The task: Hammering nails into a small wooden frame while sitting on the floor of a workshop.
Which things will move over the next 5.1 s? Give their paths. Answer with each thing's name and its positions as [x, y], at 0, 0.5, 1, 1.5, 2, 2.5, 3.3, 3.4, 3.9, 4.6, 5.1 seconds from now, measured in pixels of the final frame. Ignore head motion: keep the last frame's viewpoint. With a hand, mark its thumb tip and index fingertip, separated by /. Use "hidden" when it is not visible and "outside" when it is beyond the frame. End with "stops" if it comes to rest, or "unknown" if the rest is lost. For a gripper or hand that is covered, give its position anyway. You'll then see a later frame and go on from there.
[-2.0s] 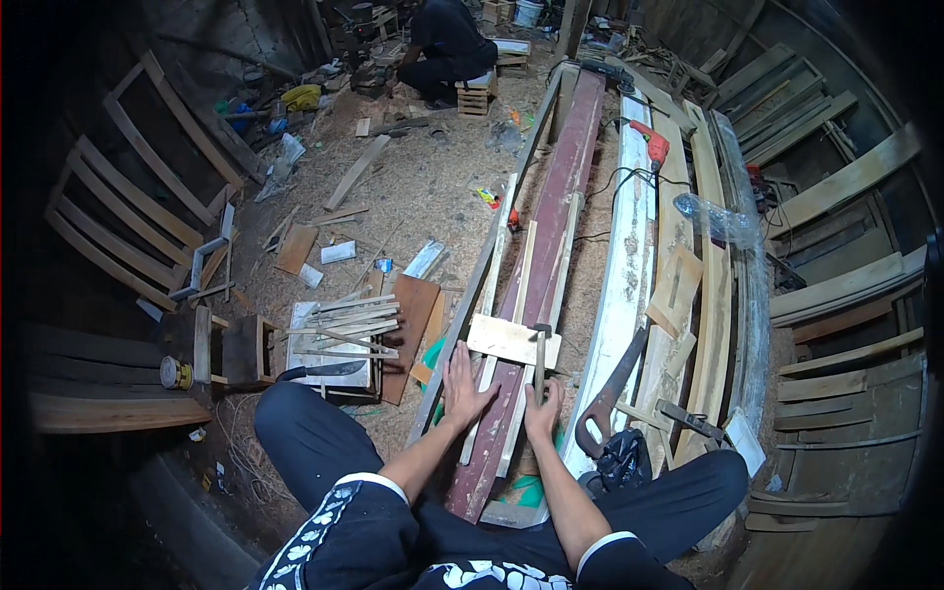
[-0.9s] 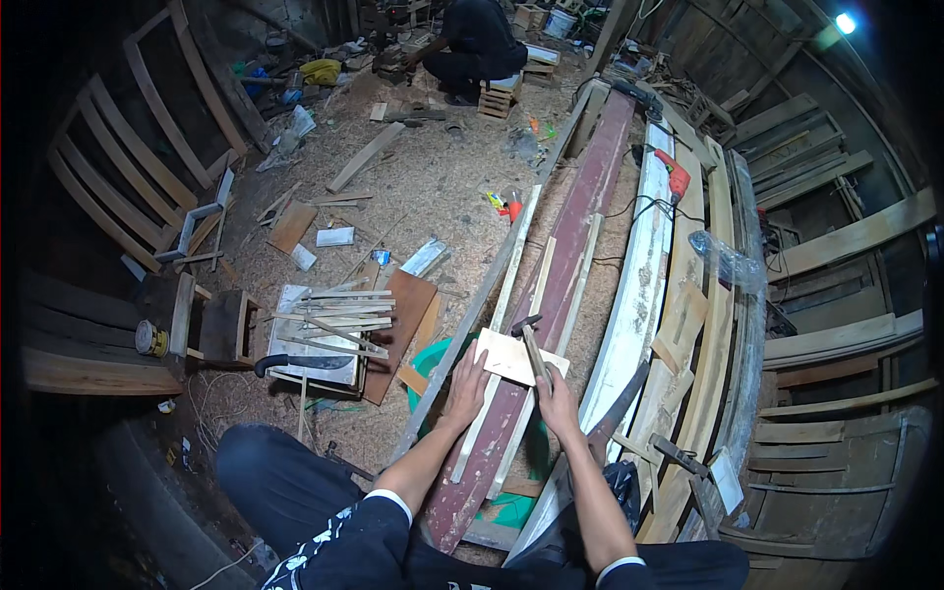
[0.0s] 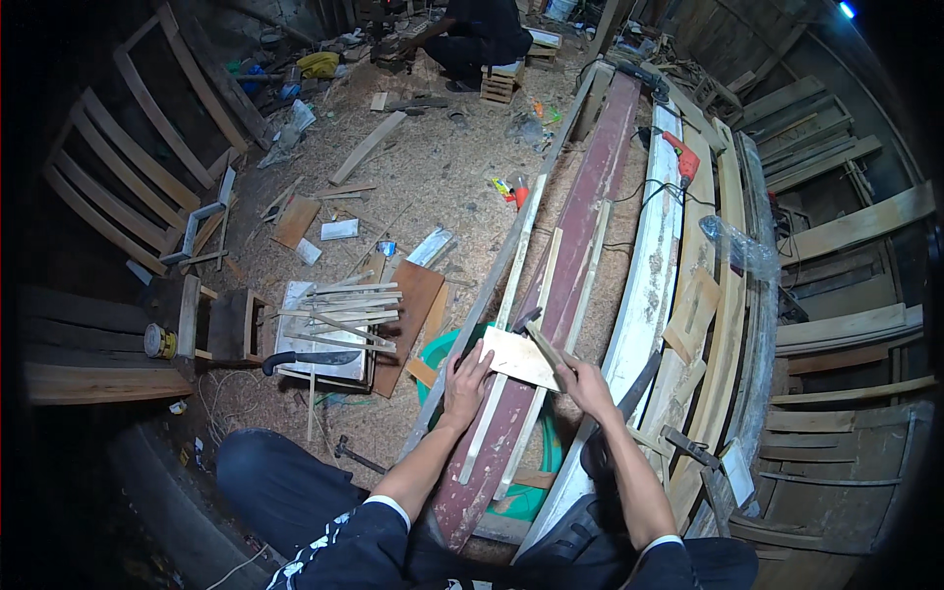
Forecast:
hammer with wooden handle: [550, 354] [548, 355] [583, 358] [540, 378] [540, 391] stops
black plastic bag: [630, 494] [630, 494] [630, 494] [630, 494] [630, 494] [630, 494] [651, 482] [666, 467] [669, 435] [648, 440] [638, 440]
left hand: [486, 373]/[493, 350] [488, 375]/[495, 351] [496, 380]/[496, 353] [503, 393]/[497, 363] [538, 381]/[542, 352] [606, 434]/[623, 408] [632, 451]/[632, 439] [644, 440]/[648, 427] [652, 398]/[660, 384] [621, 422]/[657, 399] [617, 420]/[652, 398]
right hand: [563, 362]/[565, 349] [565, 362]/[569, 350] [574, 380]/[594, 360] [520, 414]/[544, 394] [553, 390]/[578, 365] [646, 444]/[664, 413] [666, 460]/[664, 441] [680, 448]/[680, 431] [684, 427]/[684, 407] [653, 430]/[660, 420] [648, 425]/[652, 417]

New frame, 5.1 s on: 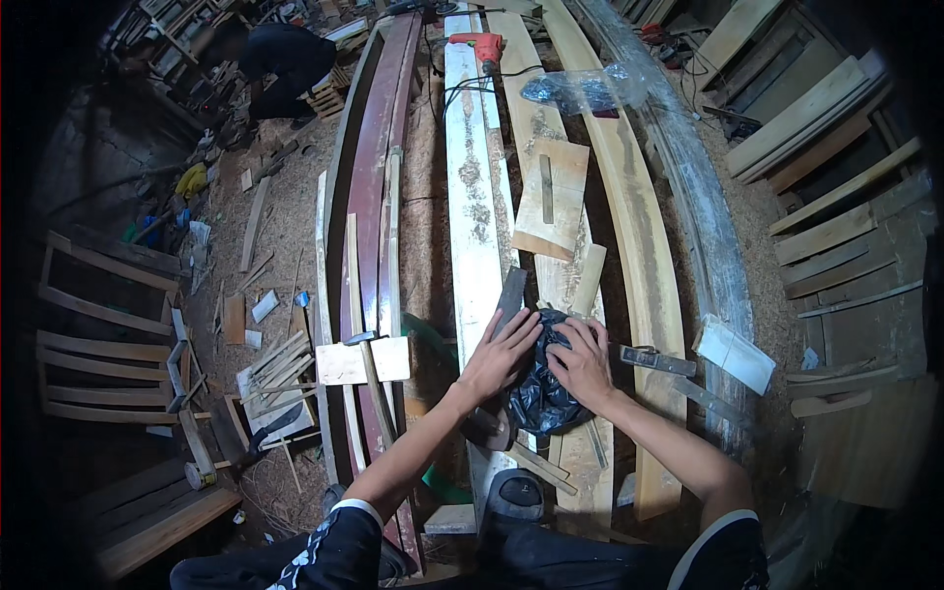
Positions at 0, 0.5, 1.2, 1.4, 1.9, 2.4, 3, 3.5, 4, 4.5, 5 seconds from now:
hammer with wooden handle: [375, 385] [375, 385] [375, 385] [375, 385] [375, 385] [375, 385] [375, 377] [383, 372] [383, 372] [387, 371] [392, 358]
left hand: [515, 366]/[540, 324] [519, 363]/[536, 325] [481, 368]/[486, 336] [431, 377]/[428, 347] [379, 385]/[348, 354] [384, 385]/[355, 357] [366, 375]/[364, 369] [359, 374]/[359, 370] [363, 374]/[362, 364] [367, 376]/[361, 361] [373, 372]/[367, 359]
right hand: [551, 358]/[552, 347] [551, 357]/[554, 351] [524, 352]/[525, 345] [488, 367]/[486, 361] [399, 401]/[403, 396] [383, 386]/[384, 376] [384, 380]/[387, 361] [395, 381]/[404, 359] [399, 378]/[404, 357] [402, 377]/[408, 356] [405, 366]/[413, 349]

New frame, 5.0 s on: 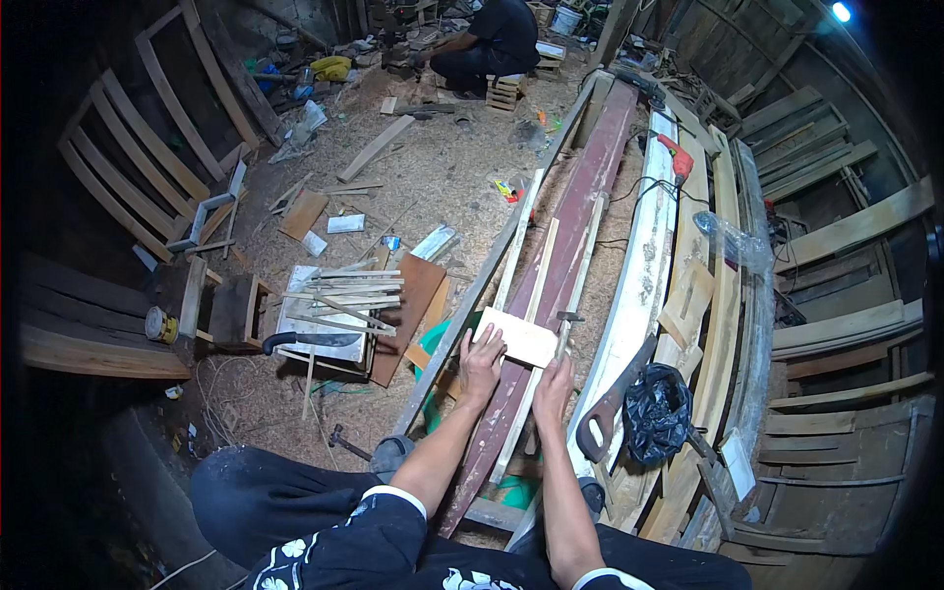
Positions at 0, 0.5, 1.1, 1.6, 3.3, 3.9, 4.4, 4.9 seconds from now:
hammer with wooden handle: [561, 350] [525, 377] [521, 376] [529, 374] [532, 371] [536, 374] [540, 381] [545, 373]
left hand: [501, 350]/[504, 337] [507, 350]/[507, 345] [503, 354]/[508, 349] [506, 354]/[510, 349] [508, 369]/[489, 332] [498, 372]/[495, 345] stops
right hand: [553, 361]/[559, 351] [528, 390]/[536, 378] [526, 393]/[537, 377] [530, 393]/[542, 378] [530, 388]/[540, 372] [526, 399]/[539, 378] [523, 406]/[536, 387] [529, 402]/[544, 381]

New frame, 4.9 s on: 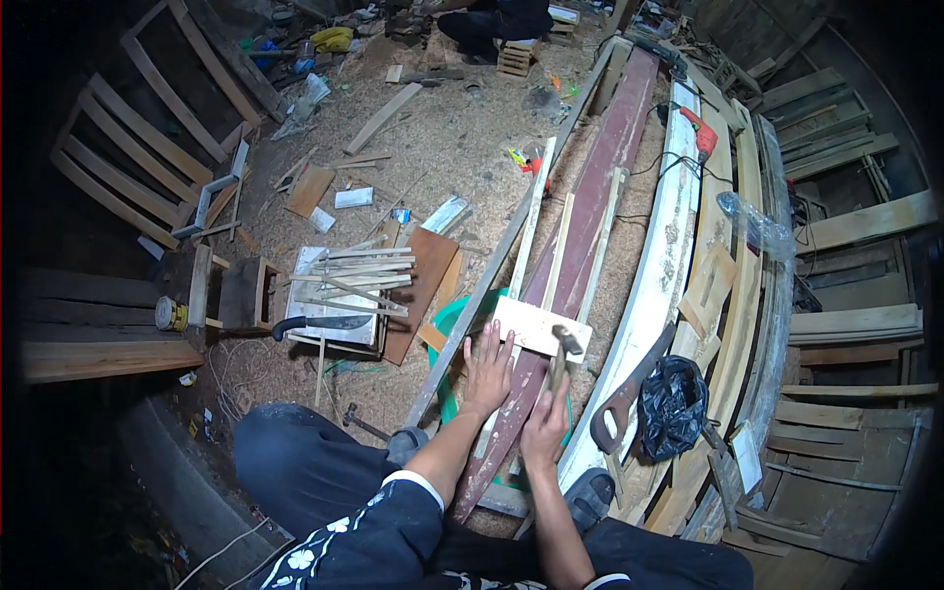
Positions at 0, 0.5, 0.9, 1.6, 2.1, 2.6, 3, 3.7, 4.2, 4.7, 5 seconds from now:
hammer with wooden handle: [558, 369] [542, 371] [560, 362] [557, 360] [541, 372] [568, 370] [536, 374] [563, 372] [559, 373] [554, 377] [537, 376]

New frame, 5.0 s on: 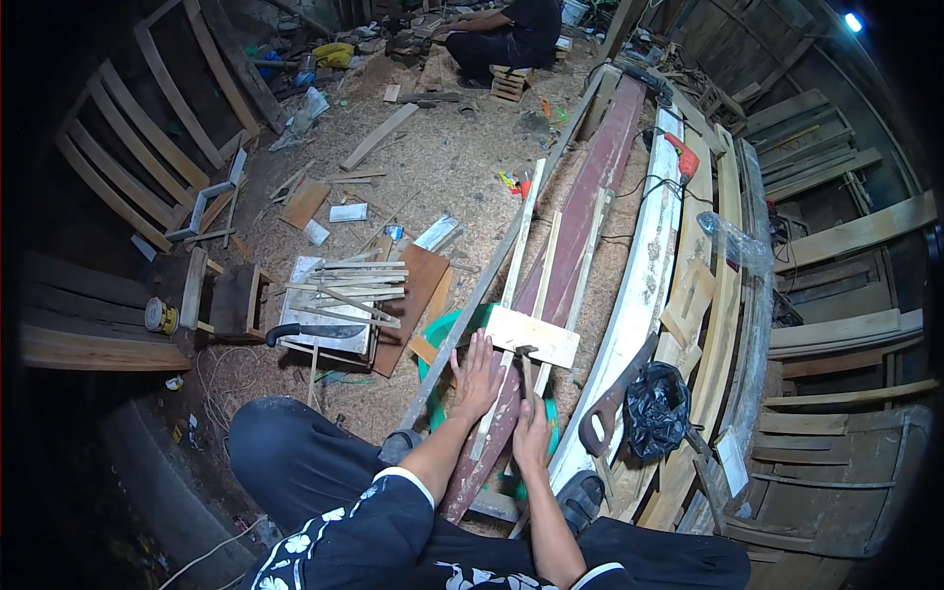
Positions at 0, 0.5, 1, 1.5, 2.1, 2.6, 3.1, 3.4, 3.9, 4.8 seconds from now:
hammer with wooden handle: [528, 381] [525, 382] [559, 370] [521, 380] [529, 387] [546, 381] [550, 382] [550, 376] [561, 356] [557, 364]
right hand: [527, 400]/[535, 391] [531, 400]/[536, 398] [536, 393]/[544, 387] [525, 399]/[532, 395] [528, 406]/[534, 408] [551, 392]/[564, 385] [557, 389]/[566, 381] [556, 382]/[567, 374] [558, 372]/[570, 368] [556, 375]/[569, 367]

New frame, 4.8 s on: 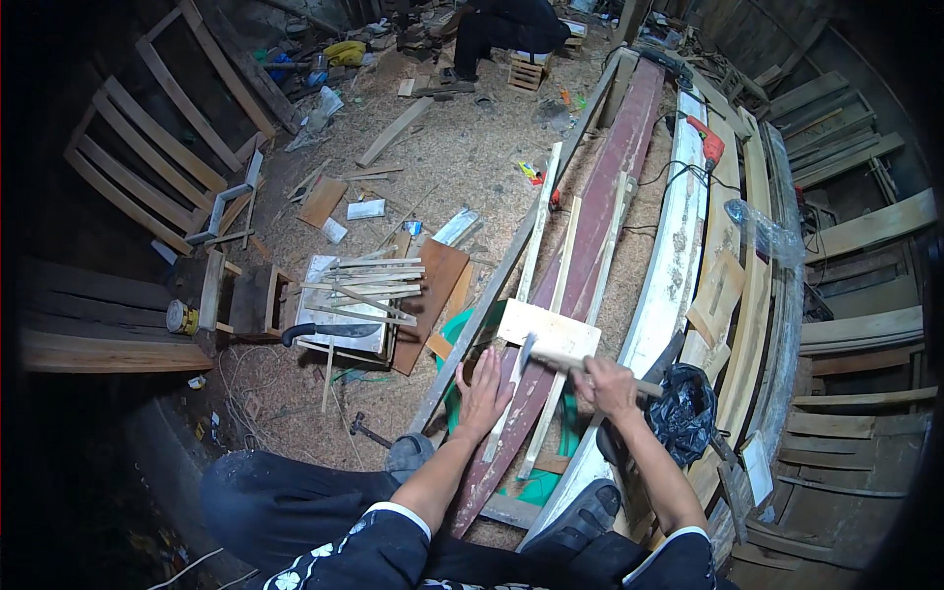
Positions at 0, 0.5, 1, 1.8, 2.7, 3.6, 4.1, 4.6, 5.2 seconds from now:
hammer with wooden handle: [572, 366] [558, 400] [565, 378] [571, 366] [574, 366] [579, 360] [556, 358] [571, 373] [575, 359]
left hand: [506, 386]/[493, 353] [505, 387]/[491, 354] [503, 387]/[490, 353] [505, 388]/[492, 355] [506, 386]/[493, 354] [506, 383]/[491, 353] [512, 378]/[496, 343] [537, 347]/[525, 315] [533, 355]/[516, 317]
right hand: [571, 378]/[586, 370] [567, 395]/[578, 386] [567, 384]/[582, 377] [569, 376]/[583, 369] [568, 384]/[583, 376] [578, 372]/[594, 368] [561, 369]/[554, 379] [564, 393]/[564, 394] [562, 385]/[571, 372]

